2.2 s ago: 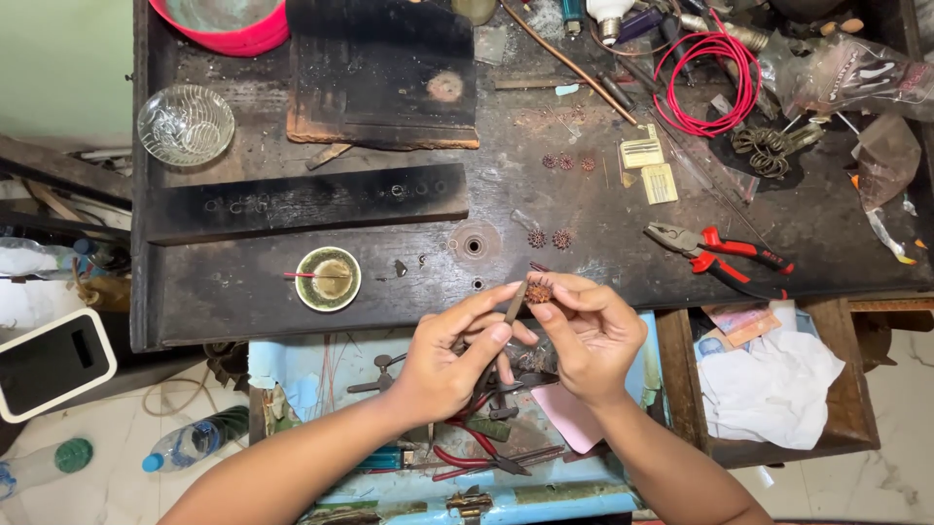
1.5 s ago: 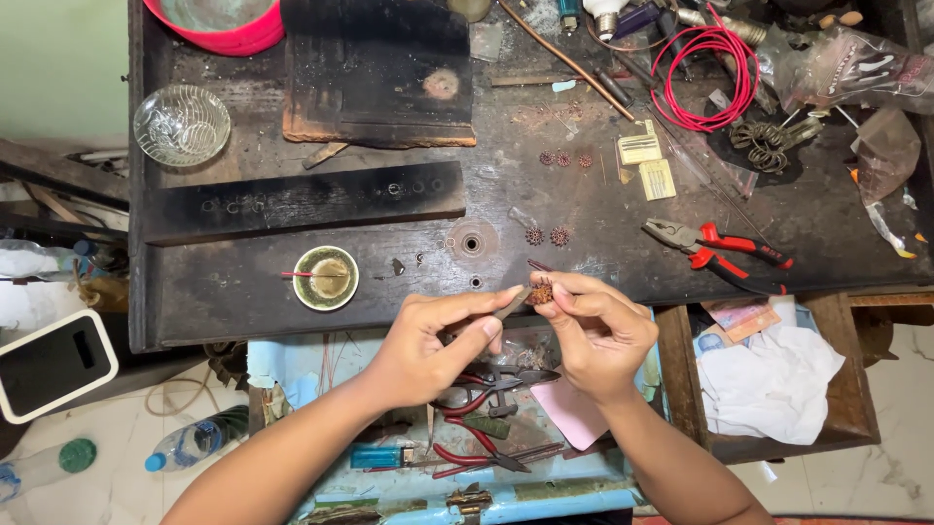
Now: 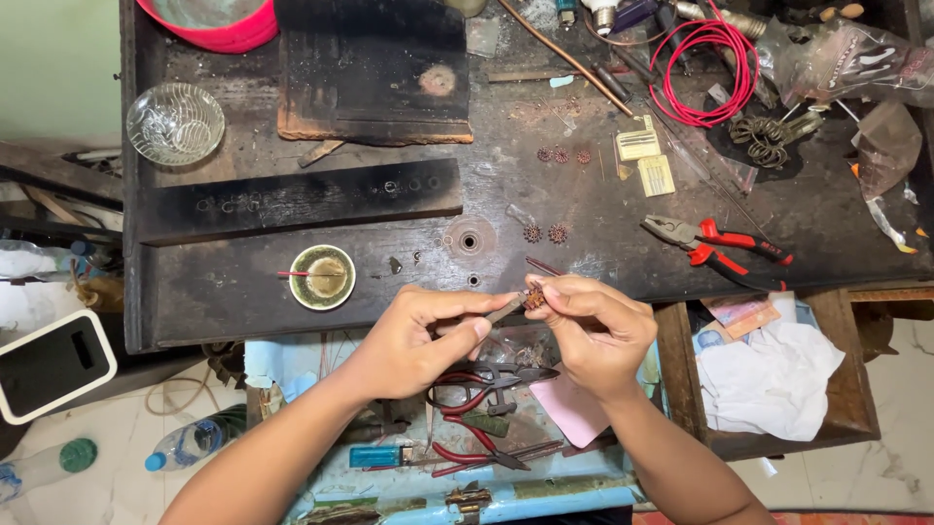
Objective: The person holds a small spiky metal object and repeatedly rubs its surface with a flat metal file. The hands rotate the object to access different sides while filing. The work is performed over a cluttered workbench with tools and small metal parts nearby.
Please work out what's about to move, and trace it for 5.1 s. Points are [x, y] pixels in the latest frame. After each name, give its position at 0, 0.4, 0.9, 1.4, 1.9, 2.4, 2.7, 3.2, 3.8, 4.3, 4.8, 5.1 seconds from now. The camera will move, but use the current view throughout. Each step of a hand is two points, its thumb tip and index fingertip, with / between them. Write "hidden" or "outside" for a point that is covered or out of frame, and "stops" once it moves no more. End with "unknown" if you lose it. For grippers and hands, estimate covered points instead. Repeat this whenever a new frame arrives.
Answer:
left hand: [482, 325]/[512, 302] [479, 325]/[511, 302] [475, 321]/[505, 294] [474, 315]/[503, 285] [476, 314]/[502, 280] [486, 314]/[509, 277] [499, 327]/[519, 284] [499, 330]/[520, 290] [498, 326]/[520, 284] [501, 323]/[519, 282] [500, 328]/[522, 294] [493, 329]/[519, 302]
right hand: [531, 297]/[539, 310] [530, 302]/[539, 308] [527, 302]/[539, 295] [535, 300]/[546, 285] [539, 300]/[550, 276] [540, 297]/[557, 273] [541, 293]/[559, 283] [538, 293]/[554, 290] [538, 291]/[554, 284] [536, 297]/[550, 292] [537, 297]/[550, 306] [538, 296]/[548, 306]

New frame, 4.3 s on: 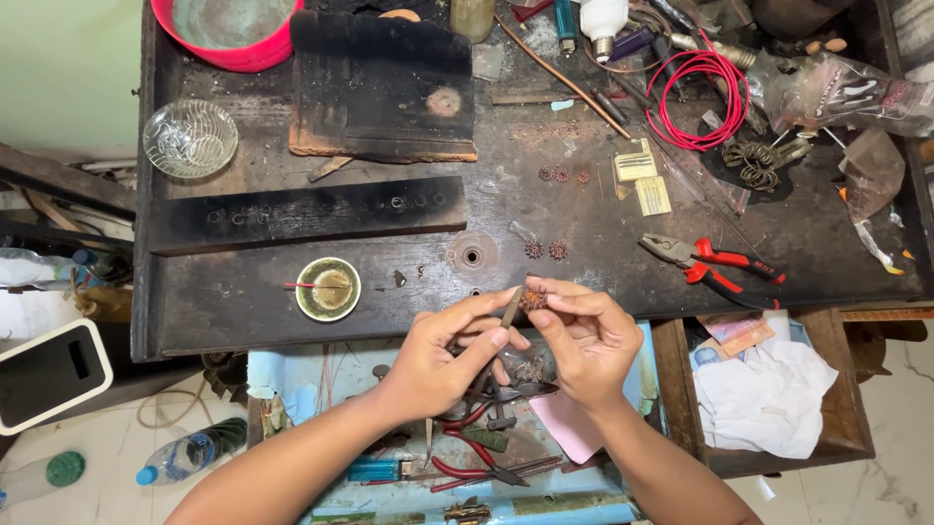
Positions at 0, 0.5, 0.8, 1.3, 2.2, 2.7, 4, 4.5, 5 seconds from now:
spiky copper bead: [533, 299] [538, 305] [540, 307] [535, 306] [537, 304] [540, 301] [551, 282] [554, 298] [544, 314]
pliers with worn dark red handles: [493, 397] [493, 397] [493, 397] [493, 397] [493, 397] [493, 397] [493, 397] [525, 392] [502, 359]
left hand: [503, 336]/[520, 296] [501, 341]/[523, 308] [495, 342]/[520, 316] [486, 336]/[514, 304] [491, 338]/[515, 304] [500, 347]/[523, 302] [475, 379]/[482, 381] [515, 402]/[506, 401] [509, 357]/[523, 358]
right hand: [536, 312]/[550, 307] [538, 311]/[550, 320] [538, 311]/[548, 320] [541, 311]/[550, 310] [536, 314]/[555, 302] [537, 312]/[562, 292] [544, 297]/[567, 276] [549, 314]/[573, 300] [540, 325]/[566, 316]

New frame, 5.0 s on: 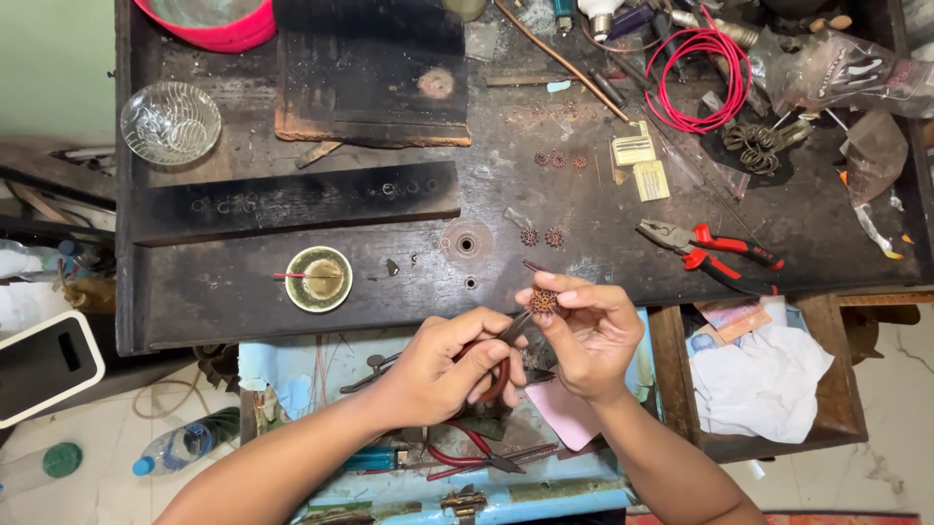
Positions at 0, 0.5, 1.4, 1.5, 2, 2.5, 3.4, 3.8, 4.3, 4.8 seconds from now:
spiky copper bead: [543, 302] [537, 306] [536, 309] [535, 308] [535, 308] [534, 305] [551, 281] [549, 284] [535, 291] [536, 297]
flat metal file: hidden hidden hidden hidden hidden hidden hidden [511, 324] [493, 306] [500, 312]
pliers with worn dark red handles: [501, 351] [496, 354] [495, 356] [496, 355] [495, 356] [494, 353] [487, 394] stops
left hand: [507, 347]/[522, 347] [506, 341]/[523, 363] [504, 341]/[518, 369] [503, 341]/[518, 369] [502, 341]/[514, 372] [503, 340]/[520, 364] [456, 348]/[457, 352] [491, 346]/[518, 338] [476, 321]/[503, 285] [486, 326]/[511, 294]
right hand: [538, 313]/[565, 304] [534, 318]/[559, 309] [534, 322]/[558, 314] [533, 321]/[557, 313] [532, 323]/[555, 312] [530, 319]/[553, 306] [545, 293]/[574, 275] [542, 296]/[572, 278] [533, 305]/[556, 288] [525, 309]/[550, 298]

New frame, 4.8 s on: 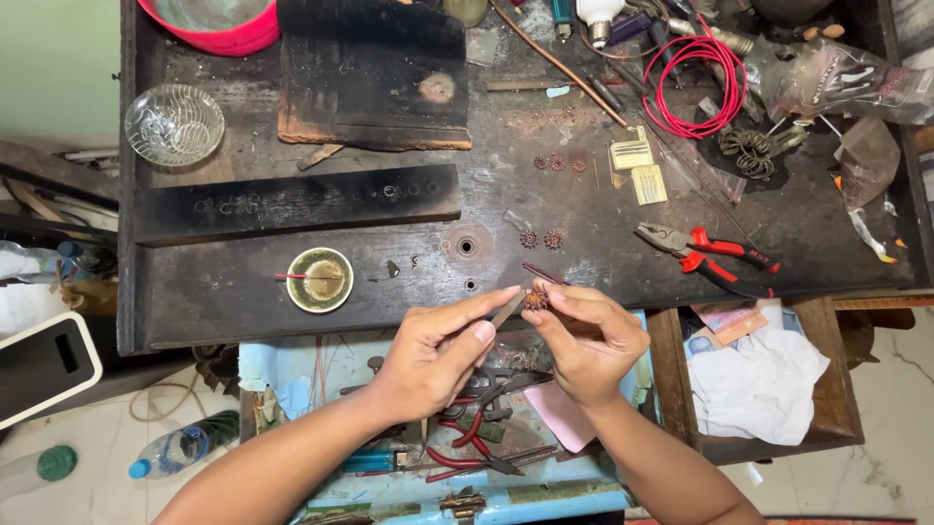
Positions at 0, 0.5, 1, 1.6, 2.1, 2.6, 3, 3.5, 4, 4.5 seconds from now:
spiky copper bead: [536, 299] [534, 303] [533, 307] [528, 309] [528, 316] [526, 316] stops
left hand: [486, 327]/[511, 295] [487, 332]/[508, 303] [484, 329]/[509, 309] [481, 330]/[508, 309] [482, 337]/[513, 317] [478, 335]/[509, 318] stops
right hand: [524, 311]/[549, 300] [527, 315]/[546, 309] [526, 316]/[545, 313] [523, 317]/[540, 313] [529, 324]/[544, 323] [527, 323]/[542, 325] [523, 321]/[541, 318] stops

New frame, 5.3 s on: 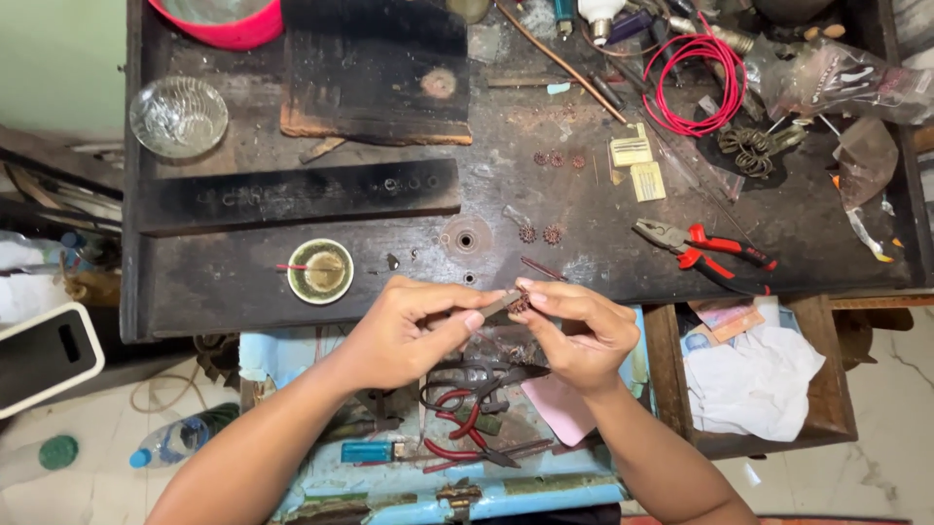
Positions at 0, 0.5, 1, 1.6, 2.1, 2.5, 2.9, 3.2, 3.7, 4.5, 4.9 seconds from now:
spiky copper bead: [520, 302] [543, 295] [548, 297] [551, 306] [542, 294] [532, 293] [531, 299] [537, 301] [536, 303] [536, 301] [535, 293]
flat metal file: [492, 308] [479, 289] [486, 295] [487, 299] [488, 305] [502, 314] [507, 315] [510, 318] [509, 319] [500, 316] [498, 309]
left hand: [478, 313]/[502, 304] [461, 304]/[479, 284] [469, 310]/[487, 291] [473, 314]/[492, 294] [475, 323]/[491, 287] [496, 339]/[516, 302] [503, 341]/[514, 300] [505, 342]/[517, 305] [505, 336]/[522, 308] [486, 327]/[512, 304] [482, 327]/[510, 291]
right hand: [513, 309]/[528, 304] [541, 309]/[572, 277] [562, 311]/[568, 278] [575, 311]/[567, 287] [552, 309]/[565, 271] [533, 309]/[553, 288] [532, 313]/[547, 310] [539, 313]/[551, 318] [532, 313]/[546, 315] [537, 307]/[546, 305] [540, 307]/[551, 291]

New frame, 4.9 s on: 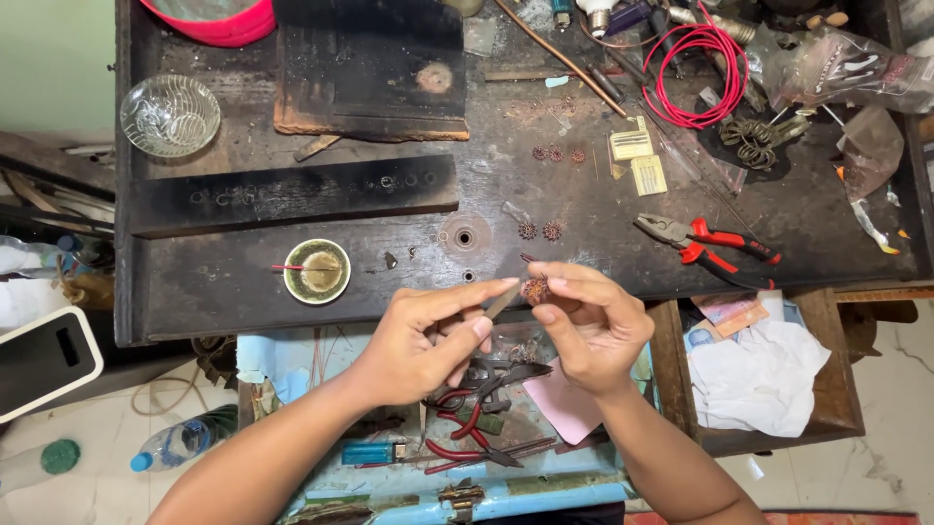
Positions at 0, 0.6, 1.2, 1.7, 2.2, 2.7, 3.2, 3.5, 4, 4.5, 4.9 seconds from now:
spiky copper bead: [536, 290] [536, 296] [536, 305] [532, 307] [530, 308] [535, 298] stops
left hand: [482, 325]/[510, 288] [493, 324]/[519, 292] [489, 330]/[517, 303] [479, 335]/[510, 310] [474, 336]/[509, 313] [497, 337]/[519, 297] [504, 337]/[522, 301] [505, 340]/[524, 305] [492, 338]/[520, 308] stops
right hand: [540, 304]/[551, 287] [531, 306]/[549, 297] [531, 309]/[548, 311] [533, 311]/[547, 313] [531, 309]/[543, 314] [526, 310]/[553, 303] [531, 313]/[549, 314] [534, 313]/[552, 317] [536, 312]/[553, 318] [540, 311]/[555, 308] [532, 313]/[554, 304]

